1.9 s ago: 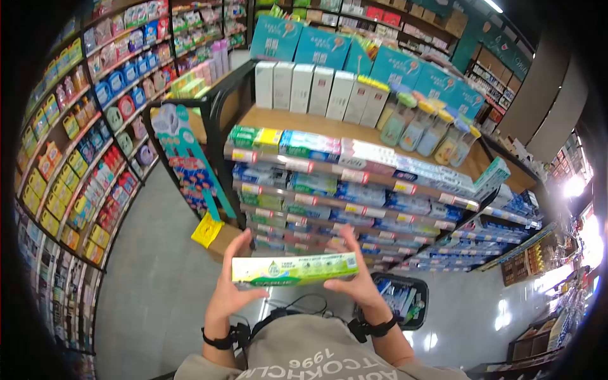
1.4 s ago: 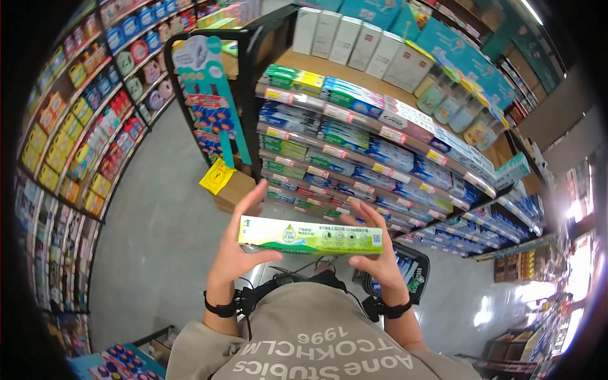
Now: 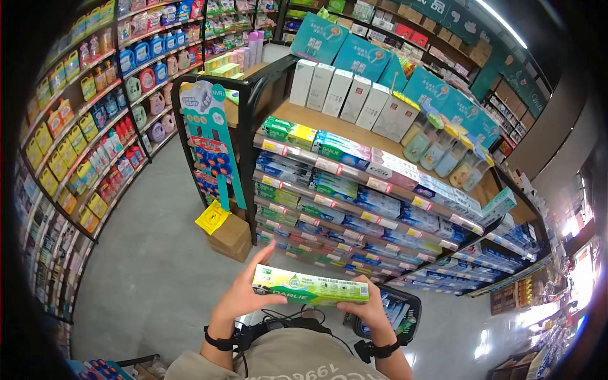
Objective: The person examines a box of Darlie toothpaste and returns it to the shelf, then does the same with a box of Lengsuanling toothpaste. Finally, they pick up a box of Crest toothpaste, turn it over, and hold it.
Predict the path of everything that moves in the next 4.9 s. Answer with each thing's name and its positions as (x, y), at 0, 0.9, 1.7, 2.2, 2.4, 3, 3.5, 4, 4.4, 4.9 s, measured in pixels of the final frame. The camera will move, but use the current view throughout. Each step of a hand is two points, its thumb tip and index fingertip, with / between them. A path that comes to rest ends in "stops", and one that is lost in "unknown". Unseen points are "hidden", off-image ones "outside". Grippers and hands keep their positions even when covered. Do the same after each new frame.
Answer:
green Darlie toothpaste box: (311, 286) (302, 291) (319, 297) (326, 299) (326, 301) (319, 309) (312, 305) (316, 300) (316, 301) (317, 305)
left hand: (286, 301)/(272, 245) (239, 266)/(244, 235) (272, 331)/(252, 254) (256, 330)/(256, 245) (257, 325)/(257, 245) unknown
right hand: (336, 307)/(346, 289) (334, 306)/(343, 283) (401, 295)/(381, 252) (400, 313)/(396, 259) (400, 324)/(400, 266) (384, 336)/(402, 293) (356, 368)/(402, 306) (363, 327)/(404, 287) (384, 307)/(395, 267) unknown

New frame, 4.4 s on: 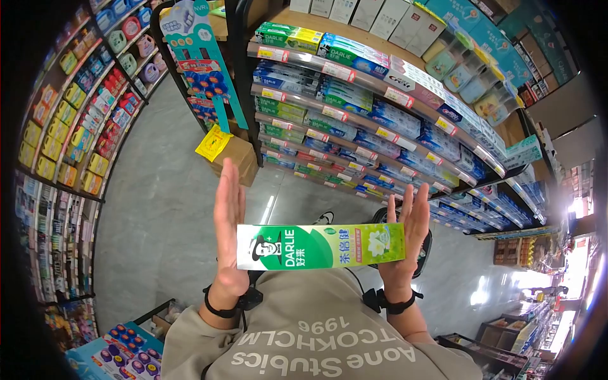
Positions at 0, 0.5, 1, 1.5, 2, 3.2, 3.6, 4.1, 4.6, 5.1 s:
green Darlie toothpaste box: (321, 246) (323, 251) (313, 240) (294, 231) (279, 214) (274, 209) (275, 199) (283, 203) stops
left hand: (219, 293)/(221, 170) (259, 332)/(233, 236) (226, 282)/(249, 188) (215, 200)/(250, 191) (245, 238)/(240, 200) (267, 217)/(262, 215) (273, 206)/(266, 203) (283, 209)/(277, 206) stops

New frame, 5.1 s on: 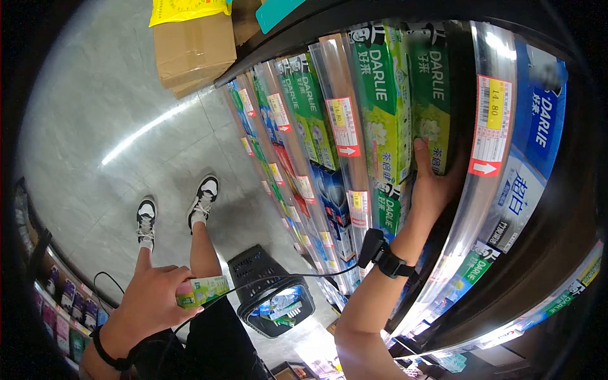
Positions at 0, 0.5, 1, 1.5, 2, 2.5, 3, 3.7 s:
green Darlie toothpaste box: (203, 291) (210, 284) (212, 281) (242, 260) (353, 218) (417, 167) (417, 141) (413, 115)
left hand: (199, 312)/(186, 289) (208, 303)/(195, 282) (210, 306)/(198, 279) (200, 290)/(200, 233) (360, 243)/(362, 162) (409, 159)/(425, 94) (383, 140)/(425, 77) (318, 179)/(334, 139)
right hand: (415, 142)/(452, 135) (416, 141)/(451, 135) (413, 145)/(448, 136) (353, 264)/(371, 234) (352, 275)/(388, 247) (396, 230)/(433, 224) (406, 197)/(443, 203) (416, 165)/(445, 172)

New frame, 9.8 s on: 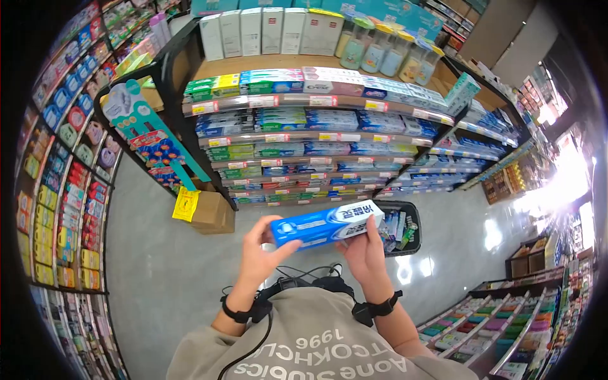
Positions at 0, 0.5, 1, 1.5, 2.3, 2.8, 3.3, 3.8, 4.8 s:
blue and white Lengsuanling toothpaste box: (326, 225) (332, 229) (299, 267) (303, 259) (296, 262) (301, 257) (304, 254) (294, 263) (298, 273)
left hand: (299, 246)/(283, 221) (292, 273)/(291, 238) (273, 274)/(265, 244) (275, 278)/(257, 249) (274, 286)/(258, 251) (279, 280)/(265, 248) (282, 276)/(269, 245) (270, 283)/(258, 253) (273, 294)/(259, 264)
right hand: (367, 221)/(354, 214) (331, 249)/(324, 239) (330, 281)/(308, 258) (364, 257)/(338, 241) (330, 254)/(325, 243) (335, 248)/(331, 241) (338, 246)/(335, 240) (326, 274)/(327, 249) (330, 288)/(330, 258)

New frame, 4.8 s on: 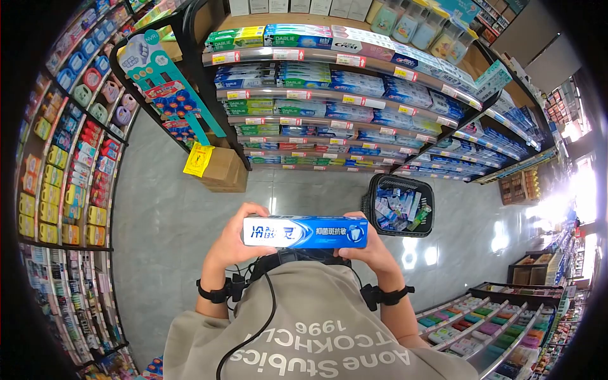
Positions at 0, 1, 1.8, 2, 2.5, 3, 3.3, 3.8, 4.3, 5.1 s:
blue and white Lengsuanling toothpaste box: (305, 232) (307, 220) (308, 216) (307, 216) (299, 218) (294, 217) (293, 215) (300, 217) (348, 215) (441, 239)
left hand: (274, 252)/(264, 217) (277, 242)/(266, 206) (278, 237)/(268, 201) (277, 237)/(267, 202) (270, 238)/(259, 203) (266, 238)/(254, 203) (265, 237)/(253, 202) (270, 239)/(260, 203) (318, 234)/(310, 195) (424, 255)/(425, 222)
right hand: (338, 253)/(342, 220) (341, 241)/(345, 207) (341, 237)/(345, 203) (339, 238)/(343, 205) (333, 237)/(337, 205) (328, 236)/(332, 204) (328, 235)/(332, 201) (334, 237)/(337, 203) (378, 237)/(381, 205) (454, 258)/(454, 229)

